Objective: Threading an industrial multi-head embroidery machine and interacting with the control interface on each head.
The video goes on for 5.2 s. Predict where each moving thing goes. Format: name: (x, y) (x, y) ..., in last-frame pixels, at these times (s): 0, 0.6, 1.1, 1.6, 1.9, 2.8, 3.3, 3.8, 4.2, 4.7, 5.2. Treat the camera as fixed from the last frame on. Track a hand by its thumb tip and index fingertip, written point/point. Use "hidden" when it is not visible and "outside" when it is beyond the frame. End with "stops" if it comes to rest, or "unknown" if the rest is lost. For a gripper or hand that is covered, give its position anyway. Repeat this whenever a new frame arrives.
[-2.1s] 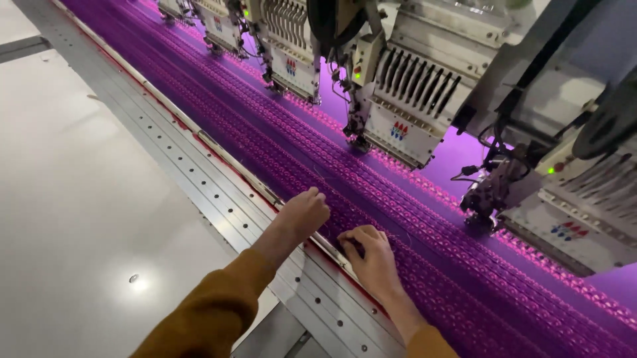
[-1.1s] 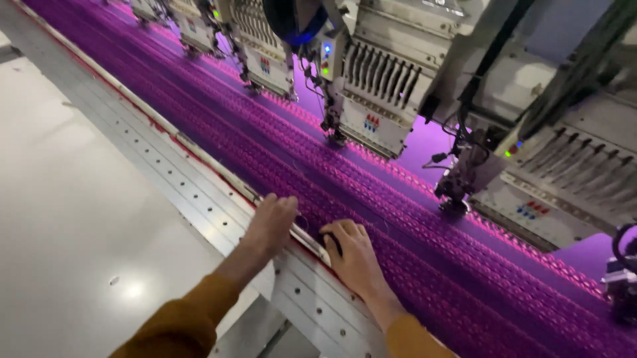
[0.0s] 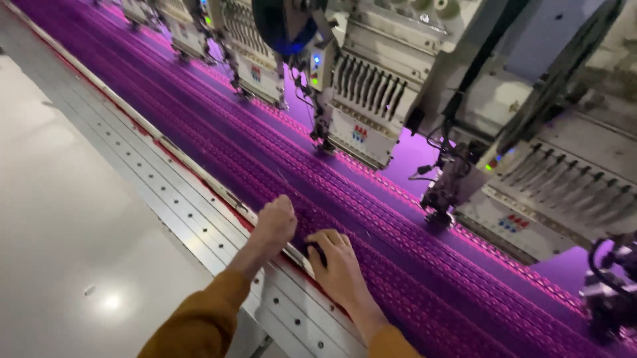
small black thread snips: (318, 253) (318, 253) (388, 285) (397, 284) (397, 287) (382, 295) (390, 266) hidden hidden hidden hidden
tuft of loose pink thread: hidden hidden (369, 267) (383, 262) (380, 265) hidden hidden hidden hidden hidden hidden
left hand: (288, 208)/(292, 216) (310, 230)/(306, 212) (357, 243)/(364, 239) (361, 240)/(368, 238) (353, 223)/(352, 226) (373, 227)/(367, 239) (364, 230)/(357, 232) (288, 219)/(288, 216) (290, 218)/(279, 211) (291, 209)/(286, 210) (310, 214)/(308, 215)
right hand: (313, 248)/(307, 241) (317, 251)/(310, 243) (379, 281)/(368, 271) (386, 275)/(381, 272) (385, 278)/(379, 273) (381, 294)/(379, 278) (388, 265)/(384, 239) (331, 222)/(330, 220) (325, 215)/(327, 224) (332, 216)/(329, 218) (323, 218)/(331, 219)

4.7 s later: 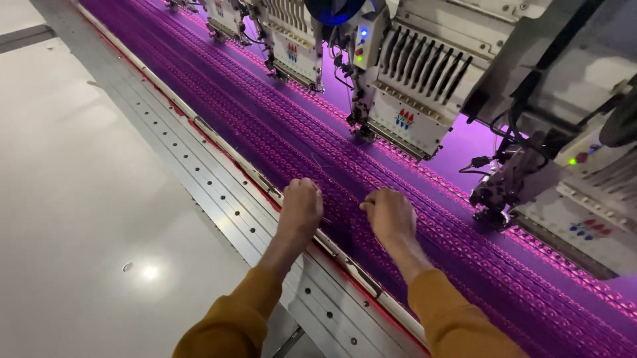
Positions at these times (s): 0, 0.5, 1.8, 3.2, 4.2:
left hand: (321, 198)/(315, 198) (341, 204)/(339, 205) (340, 204)/(343, 204) (368, 209)/(365, 207) (321, 197)/(319, 199)
right hand: (365, 208)/(361, 210) (355, 209)/(364, 211) (349, 193)/(361, 200) (403, 237)/(397, 233) (407, 233)/(400, 235)

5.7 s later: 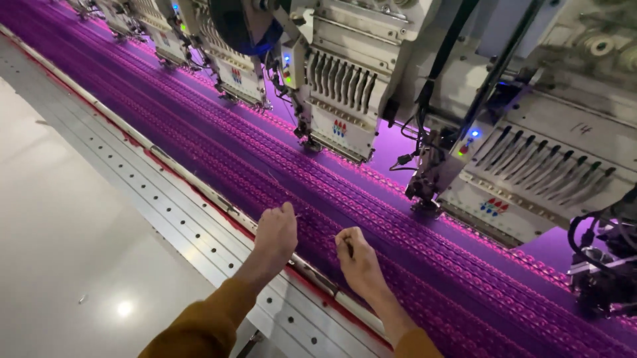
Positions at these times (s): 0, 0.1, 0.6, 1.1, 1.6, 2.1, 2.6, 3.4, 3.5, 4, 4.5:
small black thread snips: (349, 249) (352, 252) (359, 255) (356, 255) (355, 259) (353, 258) (355, 262) (348, 262) (347, 263) (348, 264) (352, 260)
tuft of loose pink thread: (334, 239) (337, 242) (341, 244) (340, 243) (339, 246) (336, 246) (340, 249) (336, 250) (335, 252) (335, 251) (341, 246)
thin loose thread strand: (272, 176) (272, 176) (272, 176) hidden hidden hidden hidden hidden hidden hidden (335, 236)
left hand: (289, 219)/(288, 224) (290, 224)/(289, 226) (295, 212)/(299, 218) (277, 185)/(280, 186) (290, 183)/(288, 176) (308, 180)/(301, 186) (291, 189)/(288, 189) (286, 188)/(285, 188) (285, 186)/(283, 186) (295, 190)/(289, 181) (325, 227)/(329, 226)
right hand: (341, 244)/(340, 248) (342, 244)/(340, 247) (349, 249)/(348, 251) (347, 251)/(345, 254) (344, 252)/(342, 256) (344, 253)/(341, 255) (344, 254)/(342, 259) (340, 257)/(338, 261) (340, 257)/(338, 262) (342, 260)/(338, 263) (346, 259)/(341, 255)

